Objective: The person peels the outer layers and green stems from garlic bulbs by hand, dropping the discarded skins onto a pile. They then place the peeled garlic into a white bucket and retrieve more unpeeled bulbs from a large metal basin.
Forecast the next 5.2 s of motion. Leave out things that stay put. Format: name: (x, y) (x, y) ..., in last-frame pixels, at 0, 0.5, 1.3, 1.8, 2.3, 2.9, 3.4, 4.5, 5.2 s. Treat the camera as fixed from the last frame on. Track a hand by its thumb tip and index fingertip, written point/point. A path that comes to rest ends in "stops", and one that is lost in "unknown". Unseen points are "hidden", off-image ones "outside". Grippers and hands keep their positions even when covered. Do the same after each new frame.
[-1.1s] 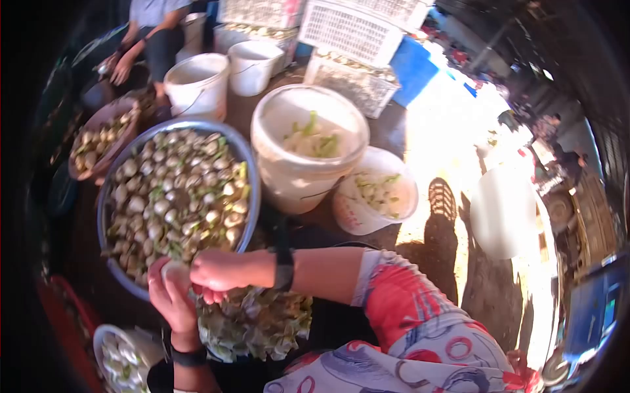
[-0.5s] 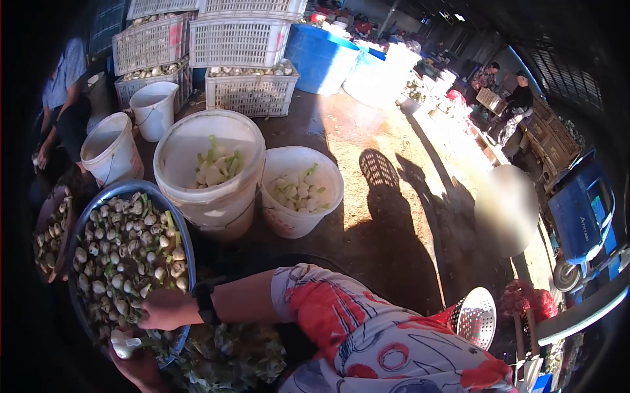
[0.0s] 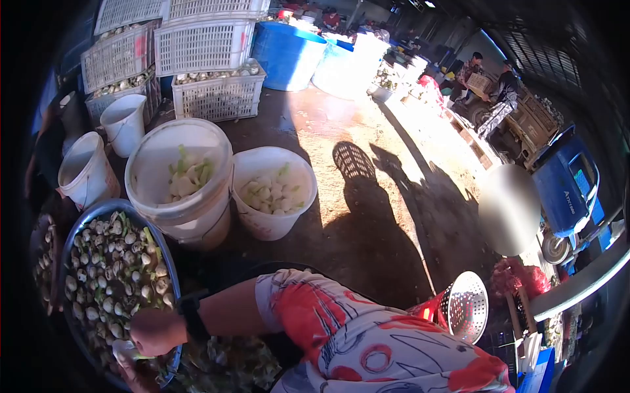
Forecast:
white garlic bulb with green stem: (124, 351) (124, 353) (113, 365) (146, 362) (134, 356) (131, 364) (123, 368) hidden hidden
left hand: (130, 355)/(116, 344) (127, 362)/(118, 344) (122, 356)/(111, 353) (132, 355)/(135, 344) (135, 354)/(120, 344) (120, 369)/(116, 346) (112, 370)/(108, 354) unknown
right hand: (144, 345)/(149, 343) (124, 336)/(137, 348) (171, 358)/(174, 343) (146, 353)/(149, 347) (130, 333)/(137, 332) (113, 301)/(119, 313) (128, 337)/(136, 333) (126, 256)/(128, 255) (149, 251)/(152, 248)

